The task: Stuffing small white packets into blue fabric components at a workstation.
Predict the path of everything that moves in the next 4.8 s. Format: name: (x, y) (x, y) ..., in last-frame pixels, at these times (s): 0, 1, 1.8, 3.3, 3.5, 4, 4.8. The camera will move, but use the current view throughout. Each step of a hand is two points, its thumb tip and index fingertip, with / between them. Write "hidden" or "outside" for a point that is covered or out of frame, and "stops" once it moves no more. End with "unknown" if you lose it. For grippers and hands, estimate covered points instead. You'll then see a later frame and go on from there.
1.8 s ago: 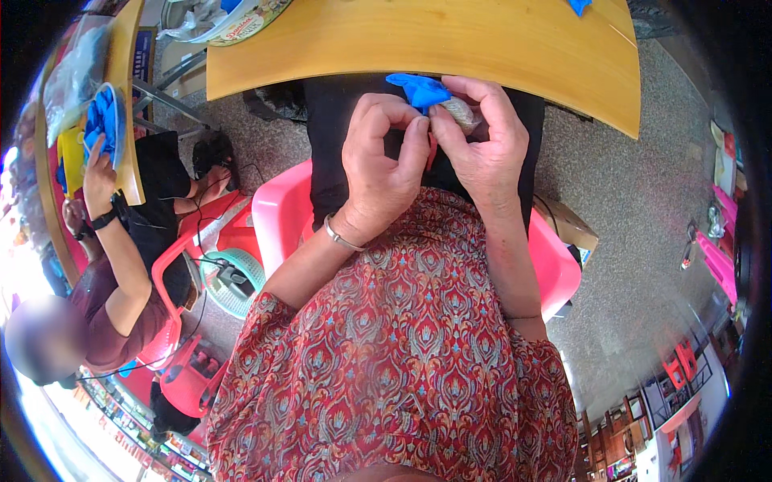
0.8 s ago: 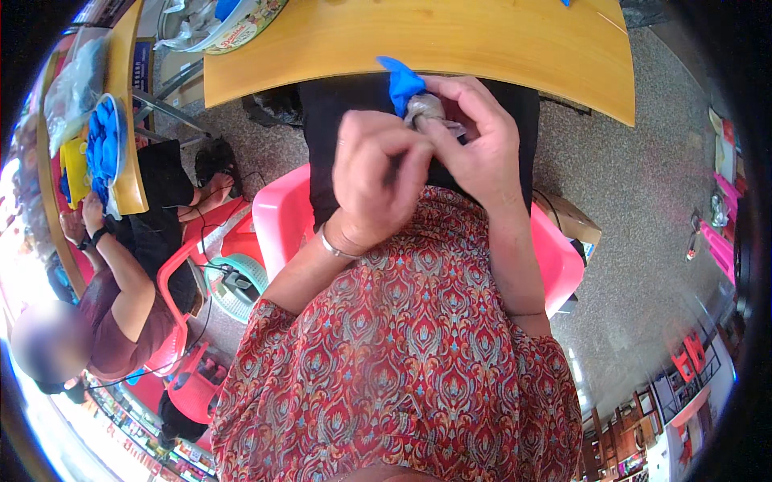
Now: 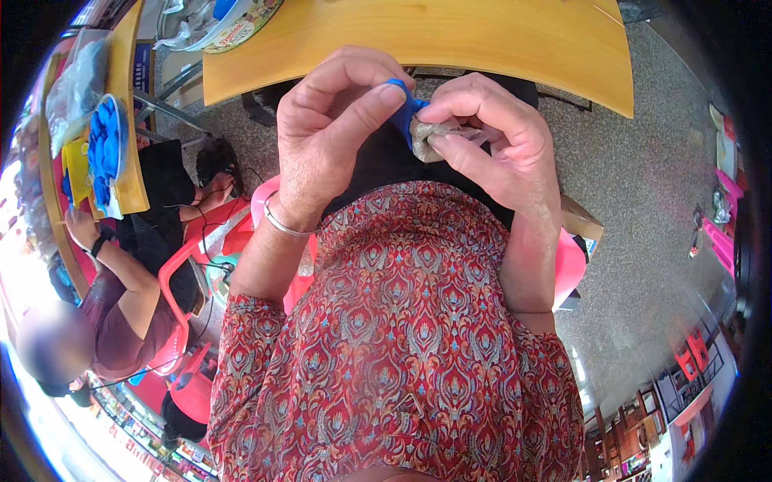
blue fabric pouch: (405, 111) (429, 84) (432, 65) (388, 93) (372, 92) stops
small white packet of filling: (432, 137) (430, 131) (444, 114) (406, 86) (426, 103) (411, 113) (422, 131)
left hand: (401, 99)/(401, 91) (425, 86)/(413, 55) (409, 111)/(401, 99) (388, 90)/(376, 59) (386, 101)/(365, 65) (337, 75)/(373, 61) (341, 90)/(383, 49)
right hand: (438, 137)/(431, 120) (431, 101)/(431, 88) (439, 96)/(437, 72) (437, 116)/(460, 40) (404, 127)/(412, 80) (399, 123)/(398, 90) (397, 124)/(404, 93)

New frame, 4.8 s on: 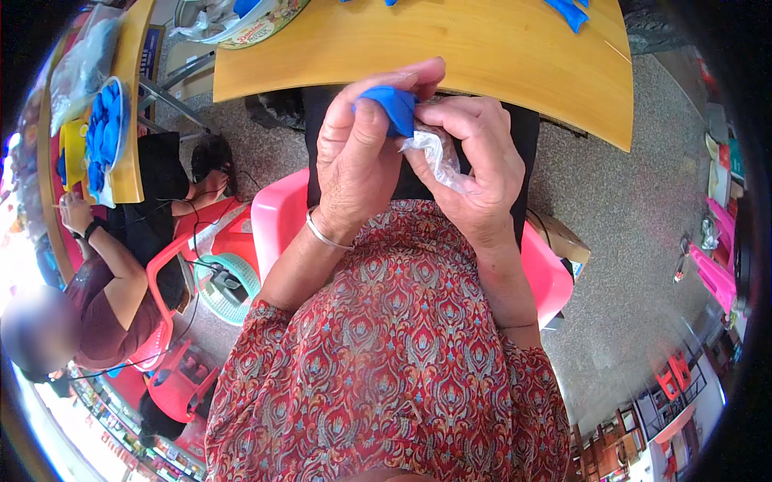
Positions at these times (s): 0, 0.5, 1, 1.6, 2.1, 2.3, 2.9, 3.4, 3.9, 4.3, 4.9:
blue fabric pouch: (391, 108) (397, 120) (416, 103) (402, 116) (410, 107) (408, 110) (434, 114) (431, 91) (423, 98) (436, 106) (431, 110)
small white packet of filling: (434, 155) (431, 182) (474, 119) (451, 111) (460, 129) (448, 125) (475, 125) (455, 119) (464, 113) (473, 116) (466, 118)
left hand: (366, 109)/(408, 72) (363, 133)/(378, 54) (430, 122)/(425, 73) (381, 99)/(421, 79) (409, 121)/(434, 101) (398, 116)/(436, 104) (409, 124)/(422, 120) (417, 117)/(417, 102) (416, 127)/(416, 115) (432, 137)/(434, 126) (422, 127)/(413, 117)
right hand: (410, 146)/(423, 118) (413, 157)/(423, 135) (438, 122)/(445, 92) (445, 125)/(470, 75) (430, 118)/(444, 97) (431, 131)/(441, 98) (443, 137)/(440, 92) (436, 119)/(441, 82) (438, 107)/(454, 84) (448, 103)/(461, 85) (445, 128)/(460, 93)

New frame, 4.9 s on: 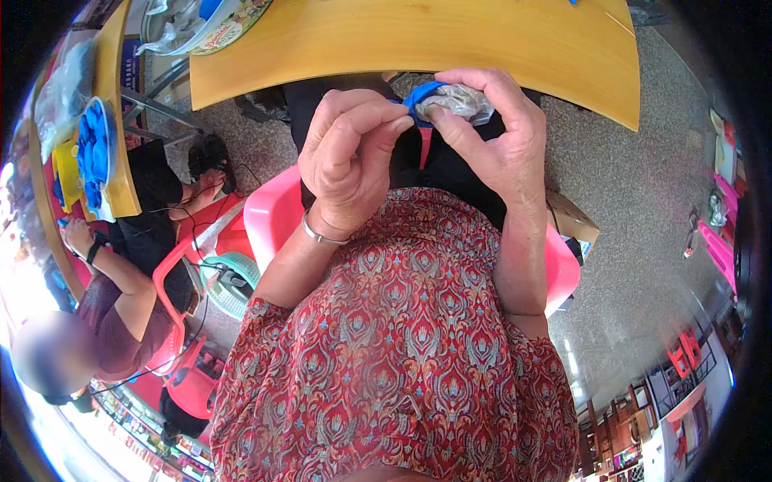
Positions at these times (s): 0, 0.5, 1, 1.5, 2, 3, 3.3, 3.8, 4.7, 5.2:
blue fabric pouch: (417, 98) (413, 102) (394, 94) (380, 88) (379, 83) (353, 57) (379, 56) (402, 61) (386, 72) (397, 112)
small white packet of filling: (457, 104) (456, 111) (446, 103) (412, 112) (405, 99) (382, 99) (402, 92) (442, 86) (407, 83) (411, 107)
left hand: (408, 117)/(396, 109) (401, 119)/(379, 96) (364, 83)/(399, 72) (357, 81)/(387, 64) (372, 86)/(378, 63) (346, 80)/(353, 43) (363, 71)/(386, 49) (406, 81)/(413, 45) (360, 74)/(400, 58) (364, 85)/(400, 81)
right hand: (435, 116)/(449, 76) (425, 106)/(437, 81) (419, 105)/(443, 70) (394, 137)/(401, 99) (396, 129)/(397, 86) (385, 132)/(365, 84) (386, 115)/(388, 72) (431, 99)/(442, 72) (427, 113)/(424, 72) (425, 110)/(419, 62)

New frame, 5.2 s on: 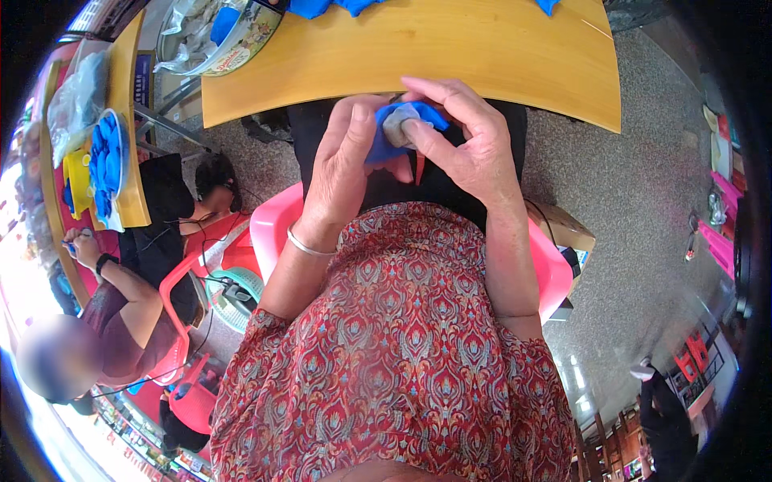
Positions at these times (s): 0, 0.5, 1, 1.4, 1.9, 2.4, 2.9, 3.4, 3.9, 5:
blue fabric pouch: (388, 130) (382, 120) (378, 133) (366, 132) (357, 128) (354, 114) (374, 109) stops
small white packet of filling: (401, 125) (409, 119) (406, 128) (397, 134) (384, 138) (378, 131) (392, 125) (397, 138) (389, 133) (395, 158)
left hand: (359, 106)/(392, 102) (373, 118)/(383, 97) (357, 125)/(364, 115) (335, 114)/(349, 107) (325, 119)/(338, 109) (317, 100)/(335, 73) (370, 112)/(370, 88) (373, 116)/(374, 98) (348, 109)/(369, 95) (385, 131)/(384, 81)
right hand: (413, 127)/(406, 85) (395, 144)/(400, 80) (397, 152)/(395, 117) (390, 161)/(388, 133) (379, 165)/(375, 137) (379, 150)/(369, 118) (397, 135)/(393, 115) (399, 138)/(391, 111) (388, 141)/(393, 121) (396, 129)/(403, 117)

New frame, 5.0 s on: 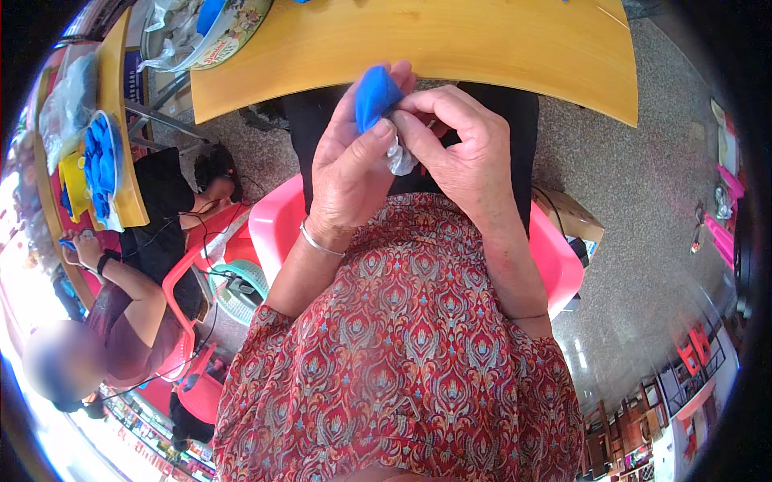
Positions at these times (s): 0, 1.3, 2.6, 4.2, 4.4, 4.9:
blue fabric pouch: (376, 101) (384, 90) (373, 93) (368, 130) (363, 113) (369, 109)
small white packet of filling: (399, 153) (389, 112) (377, 104) (380, 132) (377, 122) (377, 107)
left hand: (388, 125)/(385, 68) (378, 108)/(380, 80) (375, 98)/(362, 86) (332, 91)/(349, 80) (328, 82)/(341, 81) (333, 86)/(380, 71)
right hand: (400, 121)/(408, 107) (396, 116)/(407, 108) (389, 123)/(394, 111) (377, 123)/(386, 96) (359, 162)/(374, 114) (369, 152)/(370, 99)

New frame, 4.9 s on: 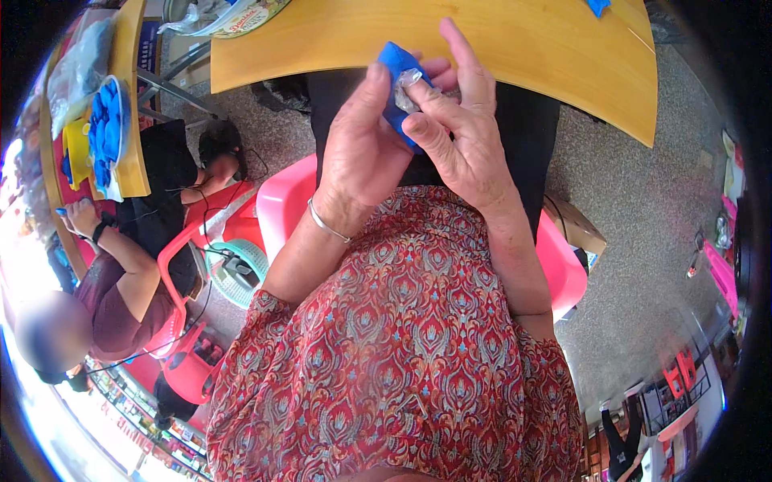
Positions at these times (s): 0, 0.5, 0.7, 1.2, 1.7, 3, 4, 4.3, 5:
blue fabric pouch: (399, 93) (408, 106) (393, 90) (412, 103) (412, 109) (380, 83) (380, 100) (387, 102) (405, 82)
small white packet of filling: (408, 92) (424, 108) (416, 103) (429, 100) (424, 106) (405, 85) (403, 98) hidden hidden
left hand: (365, 65)/(412, 57) (394, 76)/(414, 63) (386, 72)/(398, 43) (368, 64)/(421, 56) (382, 72)/(430, 67) (366, 82)/(377, 50) (362, 93)/(364, 83) (381, 105)/(383, 74) (388, 87)/(390, 39)
right hand: (397, 135)/(400, 83) (422, 104)/(434, 86) (403, 131)/(417, 91) (437, 110)/(432, 87) (423, 127)/(419, 91) (413, 115)/(419, 72) (402, 123)/(409, 89) (400, 129)/(411, 94) (423, 107)/(417, 82)

